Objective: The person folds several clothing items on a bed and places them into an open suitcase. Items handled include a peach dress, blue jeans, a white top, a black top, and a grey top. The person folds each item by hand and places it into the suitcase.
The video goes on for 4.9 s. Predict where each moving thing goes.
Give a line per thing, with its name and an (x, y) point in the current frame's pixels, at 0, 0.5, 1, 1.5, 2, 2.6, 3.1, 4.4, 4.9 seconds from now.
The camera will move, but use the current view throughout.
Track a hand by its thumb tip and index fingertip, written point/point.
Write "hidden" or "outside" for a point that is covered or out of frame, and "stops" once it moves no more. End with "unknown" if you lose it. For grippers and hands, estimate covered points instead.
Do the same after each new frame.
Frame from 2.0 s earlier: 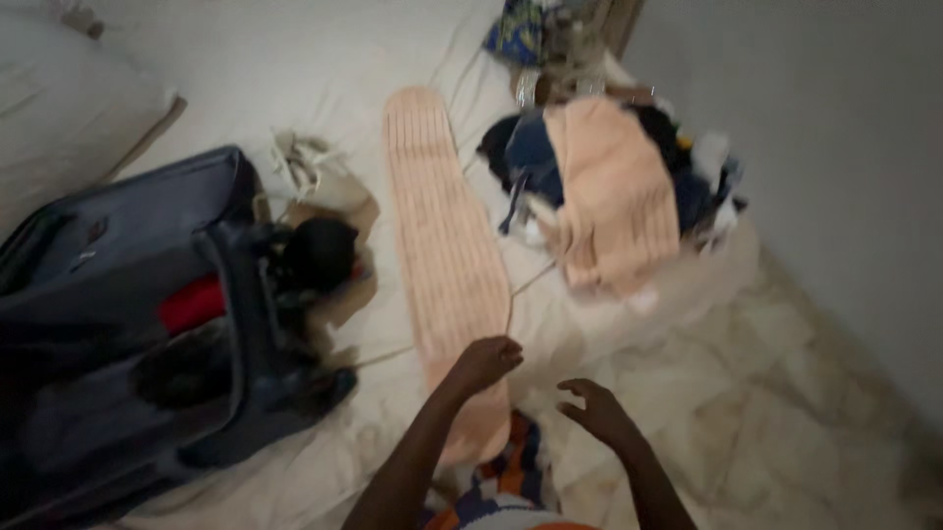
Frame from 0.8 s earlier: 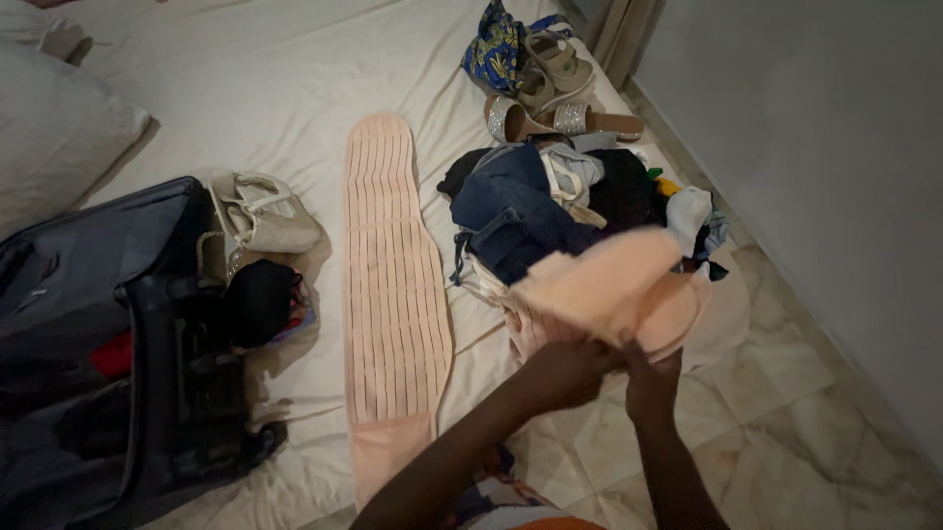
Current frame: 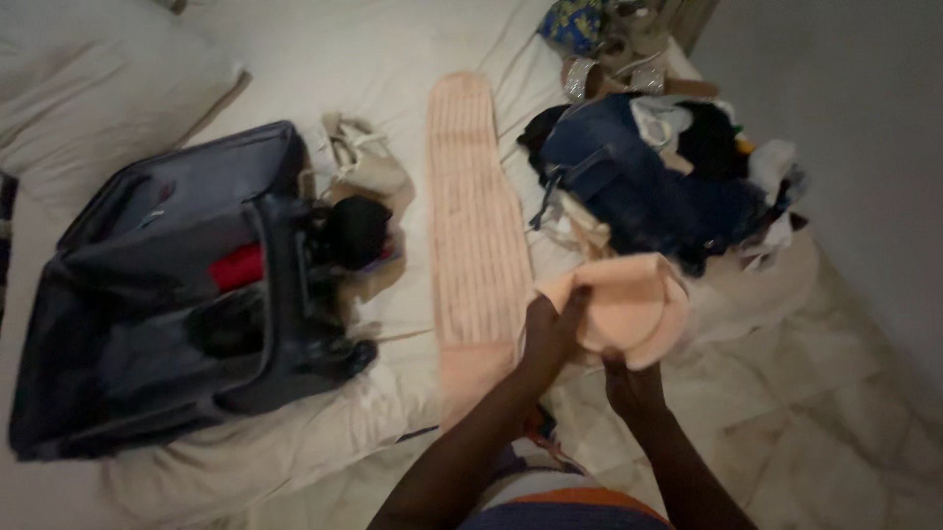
wide peach ribbed support belt: (619, 309) (543, 335) (468, 318) (442, 232) (474, 172) (479, 203) (449, 246) (475, 224) (455, 183)
left hand: (583, 289)/(586, 291) (513, 309)/(518, 317) (389, 265)/(396, 268) (377, 90)/(360, 74) (433, 15)/(425, 23) (451, 256)/(432, 254) (437, 353)/(438, 348) (479, 232)/(466, 181) (476, 239)/(466, 186)
right hand: (607, 345)/(611, 318) (500, 360)/(509, 339) (563, 382)/(572, 355) (595, 357)/(596, 344) (552, 366)/(554, 362) (500, 370)/(499, 372) (489, 454)/(478, 423) (478, 177)/(479, 169) (465, 115)/(466, 117)

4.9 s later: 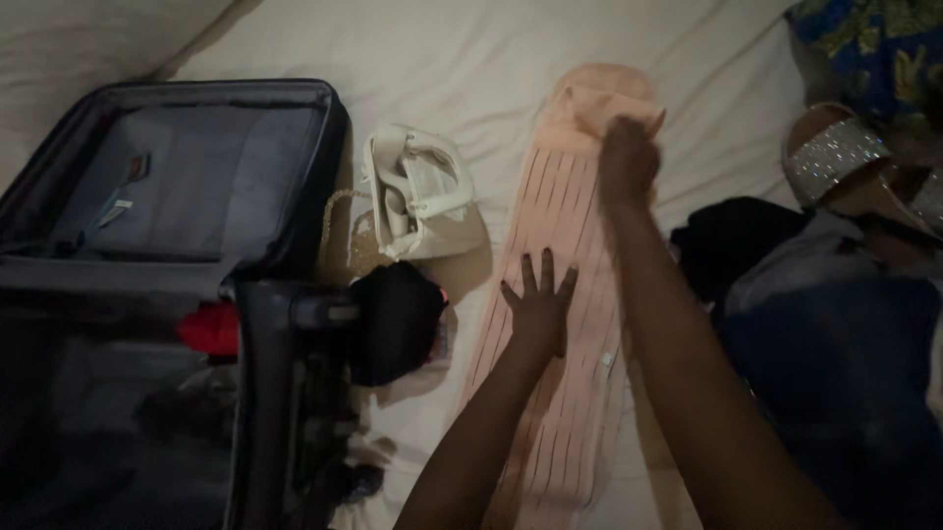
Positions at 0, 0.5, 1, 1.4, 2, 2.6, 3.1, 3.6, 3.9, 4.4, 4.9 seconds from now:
wide peach ribbed support belt: (560, 280) (582, 258) (587, 302) stops
narrow peach ribbed support belt: (763, 517) (763, 517) (763, 517) (763, 517) (736, 485) (721, 471) outside outside (619, 527) (557, 464) (486, 493)
blue jeans: (840, 383) (840, 383) (840, 383) (840, 383) (840, 383) (868, 359) (854, 357) (891, 338) stops
cream garment with straps: (729, 451) (729, 451) (729, 451) (729, 451) (733, 416) (850, 366) (801, 383) (817, 413) stops
left hand: (557, 348)/(572, 265) (569, 359)/(583, 272) (536, 371)/(541, 327) (542, 458)/(544, 408) (720, 470)/(760, 448) (835, 434)/(892, 413) (798, 459)/(836, 441) outside (509, 505)/(522, 486) outside outside/(349, 518)
right hand: (616, 127)/(615, 128) (622, 95)/(641, 77) (529, 388)/(538, 348) (641, 461)/(663, 450) (761, 463)/(760, 446) (742, 469)/(735, 455) outside/(729, 528) outside/(716, 493) (704, 489)/(672, 457) (660, 336)/(629, 327) (591, 396)/(547, 413)

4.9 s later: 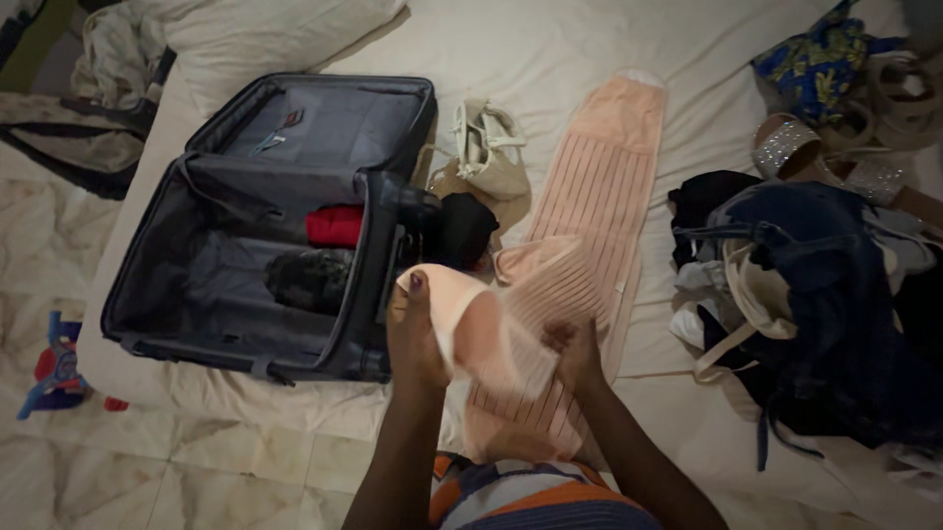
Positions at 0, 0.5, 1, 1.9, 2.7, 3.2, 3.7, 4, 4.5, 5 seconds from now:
narrow peach ribbed support belt: (516, 317) (515, 308) (512, 327) (548, 295) (550, 262) (544, 256) (547, 211) (540, 205) (481, 333) (480, 344)
left hand: (413, 277)/(438, 268) (475, 294)/(477, 298) (501, 320)/(510, 323) (525, 288)/(528, 292) (521, 269)/(521, 281) (534, 260)/(524, 260) (551, 253)/(550, 235) (538, 270)/(541, 258) (482, 380)/(482, 374) (456, 496)/(459, 465)
right hand: (593, 313)/(557, 326) (555, 279)/(565, 269) (555, 291)/(564, 275) (584, 243)/(586, 246) (600, 152)/(606, 156) (600, 168)/(600, 165) (626, 96)/(630, 86) (600, 275)/(597, 271) (565, 374)/(530, 376) (476, 499)/(481, 477)

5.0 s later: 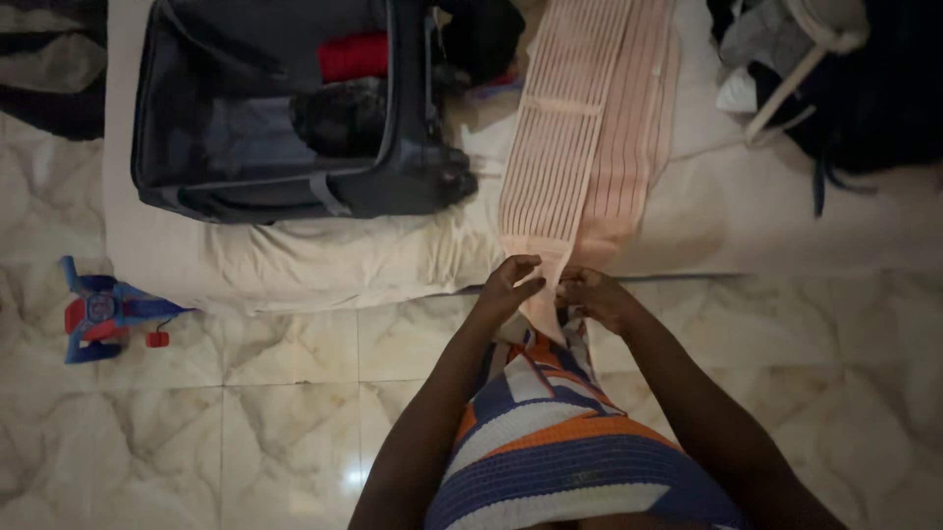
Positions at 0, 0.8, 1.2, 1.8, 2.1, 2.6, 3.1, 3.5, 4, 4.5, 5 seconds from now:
wide contoured peach support belt: hidden hidden hidden hidden hidden hidden hidden hidden hidden (687, 144) (701, 129)
wide peach ribbed support belt: (634, 125) (634, 125) (634, 125) (634, 125) (634, 125) (634, 125) (634, 125) (634, 125) (560, 122) (569, 107) (576, 84)
narrow peach ribbed support belt: (561, 110) (589, 84) (590, 94) (614, 93) (624, 80) (633, 78) (646, 51) (639, 67) (632, 108) (634, 93) (651, 60)
left hand: (544, 279)/(539, 258) (525, 190)/(507, 190) (575, 178)/(545, 171) (566, 189)/(551, 189) (575, 185)/(550, 187) (579, 171)/(561, 176) (590, 192)/(568, 183) (578, 239)/(584, 213) (528, 343)/(552, 294) (575, 300)/(582, 268) (575, 248)/(566, 236)
right hand: (562, 284)/(558, 275) (646, 97)/(644, 95) outside outside outside outside (671, 43)/(691, 5) (647, 277)/(642, 275) (597, 298)/(582, 290) (636, 304)/(659, 277) (619, 278)/(608, 246)

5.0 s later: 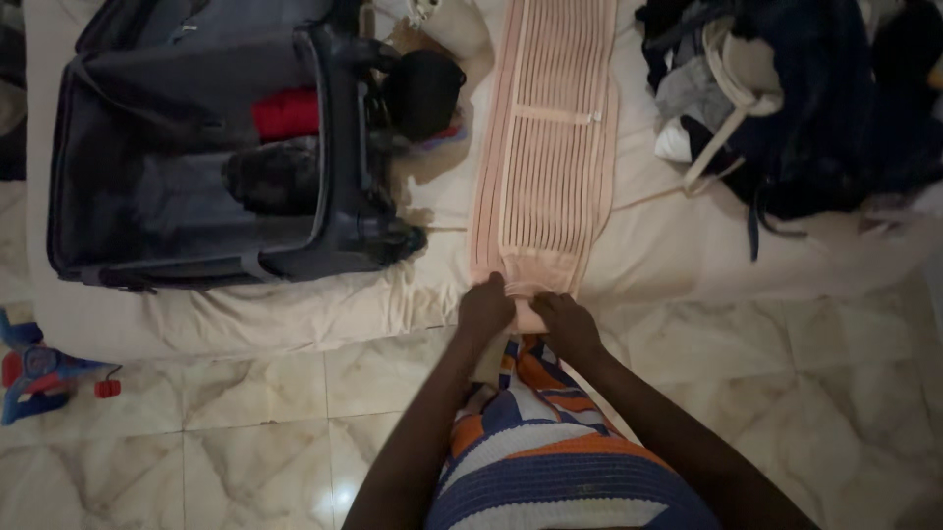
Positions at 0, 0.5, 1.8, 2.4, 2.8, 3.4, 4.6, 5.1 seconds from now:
wide contoured peach support belt: (604, 191) (614, 174) (589, 209) (548, 248) (546, 231) (547, 248) (534, 213) (526, 147)
wide peach ribbed support belt: (497, 147) (504, 138) (489, 146) (485, 149) (483, 144) (478, 173) (480, 167) (529, 153)
narrow peach ribbed support belt: (554, 132) (564, 115) (544, 126) (541, 118) (538, 122) (525, 155) (515, 156) (526, 147)
left hand: (504, 302)/(496, 290) (523, 323)/(537, 272) (546, 287)/(551, 261) (524, 275)/(537, 243) (537, 265)/(538, 225) (516, 286)/(533, 244) (527, 261)/(541, 210) (536, 164)/(528, 134)
right hand: (544, 331)/(530, 302) (544, 269)/(549, 272) (554, 288)/(544, 264) (552, 244)/(565, 233) (550, 264)/(549, 233) (550, 225)/(552, 217) (545, 258)/(544, 212) (576, 212)/(565, 202)

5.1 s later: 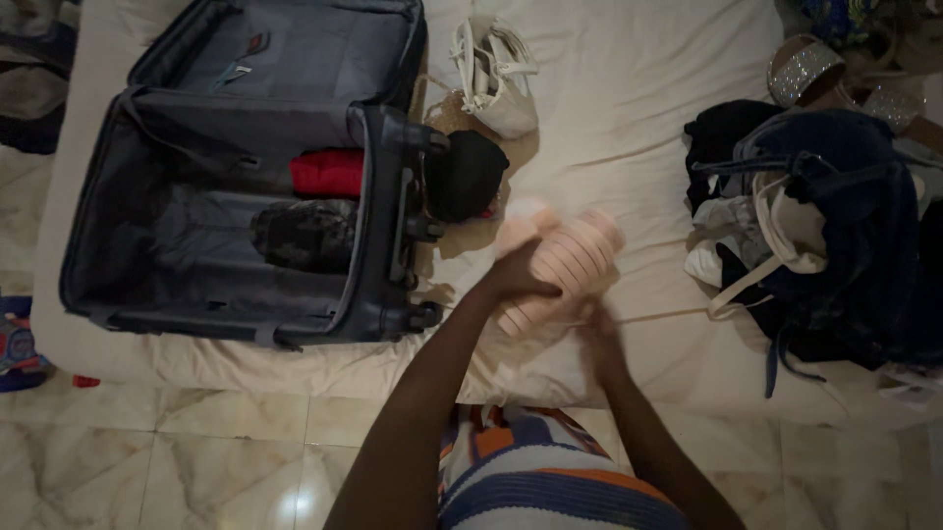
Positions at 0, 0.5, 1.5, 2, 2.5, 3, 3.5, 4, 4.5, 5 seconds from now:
wide contoured peach support belt: (561, 271) (598, 305) (155, 209) (212, 181) (203, 173) (190, 164) stops
wide peach ribbed support belt: (561, 271) (598, 305) (155, 209) (212, 181) (203, 173) (190, 164) stops
narrow peach ribbed support belt: (561, 271) (598, 305) (155, 209) (212, 181) (203, 173) (190, 164) stops
left hand: (564, 271)/(559, 231) (575, 330)/(552, 282) (125, 195)/(142, 216) (217, 180)/(176, 189) (229, 159)/(181, 154) (285, 195)/(265, 180) (265, 210)/(245, 197) (558, 263)/(547, 216) (550, 334)/(563, 287) (552, 327)/(560, 286)
right hand: (595, 311)/(585, 293) (590, 296)/(580, 256) (294, 266)/(276, 215) (287, 259)/(267, 211) (290, 257)/(272, 211) (286, 249)/(276, 202) (287, 275)/(265, 241) (593, 320)/(603, 293) (600, 340)/(612, 302) (789, 314)/(767, 306)

